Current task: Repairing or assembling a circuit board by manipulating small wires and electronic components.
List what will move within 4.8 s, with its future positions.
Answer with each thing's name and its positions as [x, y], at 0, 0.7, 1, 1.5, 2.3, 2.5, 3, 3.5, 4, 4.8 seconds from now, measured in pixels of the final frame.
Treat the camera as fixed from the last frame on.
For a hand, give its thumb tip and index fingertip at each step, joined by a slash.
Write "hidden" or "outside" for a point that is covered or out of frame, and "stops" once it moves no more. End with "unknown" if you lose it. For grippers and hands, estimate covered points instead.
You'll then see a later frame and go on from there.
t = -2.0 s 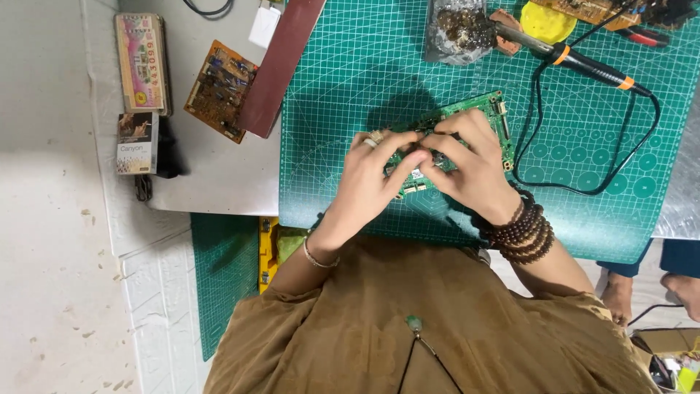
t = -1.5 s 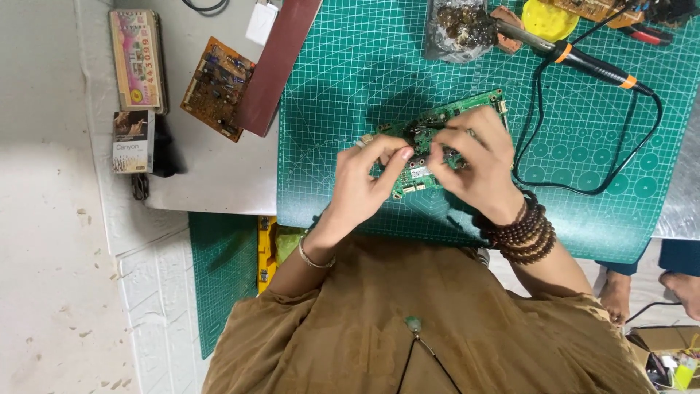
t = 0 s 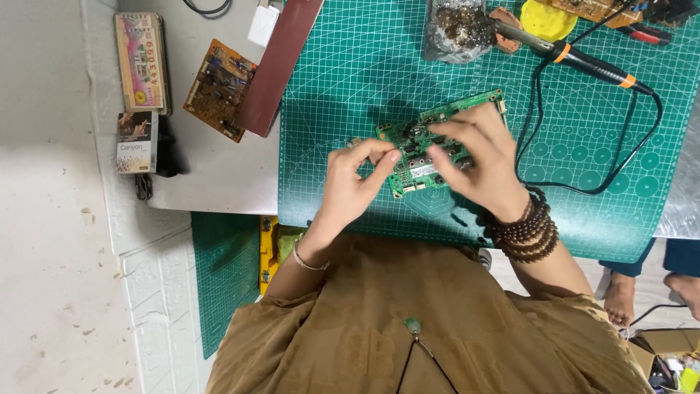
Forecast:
small black component with thin wire leads: [400, 151] [413, 159] [396, 154] [358, 144] [416, 150] [416, 150] [413, 149] [415, 154] [377, 138] [345, 143]
left hand: [396, 155]/[398, 159] [406, 163]/[403, 167] [391, 160]/[389, 164] [355, 146]/[355, 161] [413, 159]/[410, 147] [413, 158]/[408, 148] [409, 154]/[407, 148] [405, 154]/[404, 155] [373, 143]/[374, 143] [339, 150]/[341, 149]
right hand: [430, 146]/[433, 134] [418, 153]/[426, 158] [435, 139]/[441, 145] [443, 132]/[448, 141] [415, 153]/[422, 151] [415, 152]/[422, 151] [413, 154]/[420, 152] [420, 147]/[427, 151] [434, 125]/[442, 126] [416, 94]/[419, 80]

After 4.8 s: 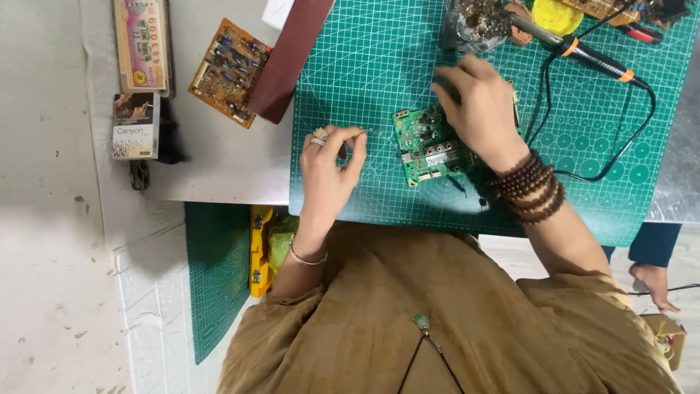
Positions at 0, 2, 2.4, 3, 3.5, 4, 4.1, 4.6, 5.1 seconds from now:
small black component with thin wire leads: [369, 131] hidden outside outside outside outside outside outside hidden

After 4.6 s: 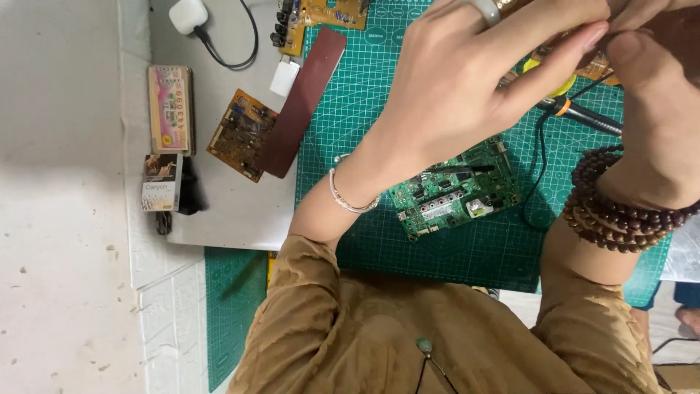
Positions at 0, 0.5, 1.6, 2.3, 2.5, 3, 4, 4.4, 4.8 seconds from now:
small black component with thin wire leads: [608, 27] hidden hidden hidden hidden hidden outside hidden hidden
left hand: [588, 31]/[599, 11] [548, 8]/outside [562, 18]/outside [569, 25]/[575, 14] [567, 19]/[575, 1] outside [583, 2]/outside [570, 9]/outside [559, 13]/outside
right hand: [612, 34]/[611, 19] [604, 19]/[593, 38] [598, 14]/[603, 29] [627, 33]/[619, 30] [632, 20]/[619, 29] [591, 11]/[591, 22] outside outside outside

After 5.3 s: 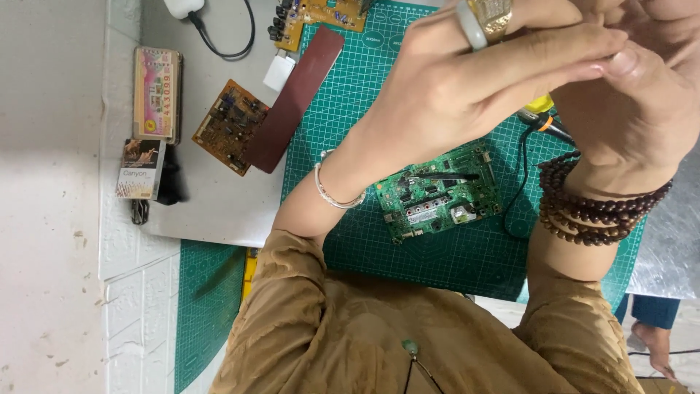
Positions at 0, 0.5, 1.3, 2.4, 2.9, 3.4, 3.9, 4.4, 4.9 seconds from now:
small black component with thin wire leads: hidden hidden [603, 44] [611, 29] [606, 25] [600, 33] [600, 36] [592, 41] [610, 44]
left hand: [576, 66]/[596, 31] [589, 60]/[603, 40] [585, 44]/[609, 24] [590, 36]/[604, 13] [588, 35]/[609, 12] [582, 39]/[609, 20] [584, 40]/[608, 16] [583, 39]/[601, 27] [584, 52]/[601, 26]
right hand: [608, 50]/[589, 0] [594, 58]/[590, 3] [631, 50]/[602, 75] [606, 43]/[610, 43] [608, 36]/[600, 45] [593, 43]/[595, 40] [602, 37]/[605, 40] [591, 45]/[598, 48] [620, 42]/[616, 41]

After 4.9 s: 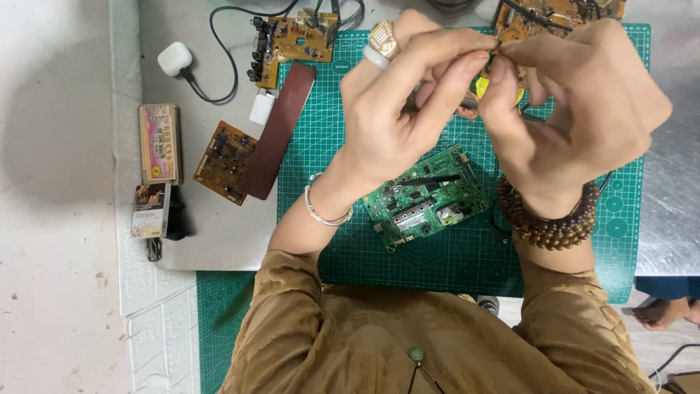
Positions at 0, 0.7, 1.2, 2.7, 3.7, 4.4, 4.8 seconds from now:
small black component with thin wire leads: [493, 51] [495, 53] [496, 55] [471, 48] hidden [467, 51] [464, 54]
left hand: [471, 62]/[481, 38] [472, 60]/[475, 37] [478, 62]/[491, 45] [454, 51]/[465, 43] [451, 51]/[462, 48] [452, 63]/[455, 60] [449, 62]/[455, 55]
right hand: [500, 49]/[503, 47] [501, 56]/[513, 59] [496, 63]/[509, 56] [466, 51]/[477, 50] [464, 48]/[472, 56] [477, 45]/[476, 50] [471, 62]/[473, 50]

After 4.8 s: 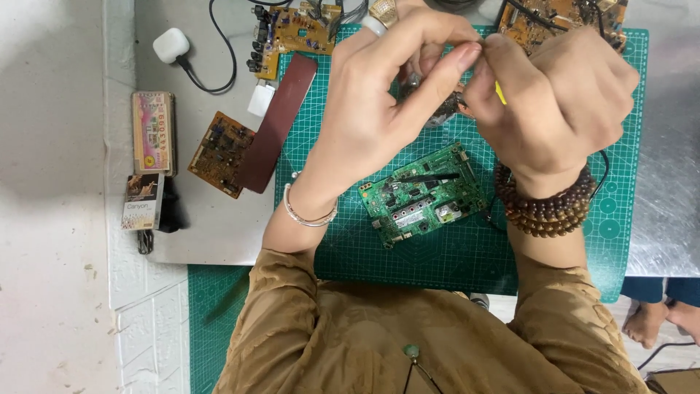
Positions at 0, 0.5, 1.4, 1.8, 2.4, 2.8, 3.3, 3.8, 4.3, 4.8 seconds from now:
small black component with thin wire leads: [481, 46] [481, 49] [484, 61] [491, 70] [503, 62] [504, 53] [501, 57] [508, 47] [503, 56] [514, 68]
left hand: [468, 53]/[474, 46] [471, 53]/[469, 57] [467, 60]/[481, 53] [477, 69]/[488, 59] [487, 69]/[498, 58] [485, 59]/[501, 52] [482, 63]/[499, 53] [483, 60]/[500, 42] [487, 69]/[490, 57] [484, 80]/[490, 68]
right hand: [488, 55]/[488, 43] [487, 47]/[486, 50] [481, 81]/[499, 64] [496, 66]/[503, 68] [490, 72]/[508, 69] [522, 64]/[528, 45] [506, 63]/[520, 41] [504, 46]/[527, 32] [503, 55]/[517, 47] [518, 68]/[518, 60]

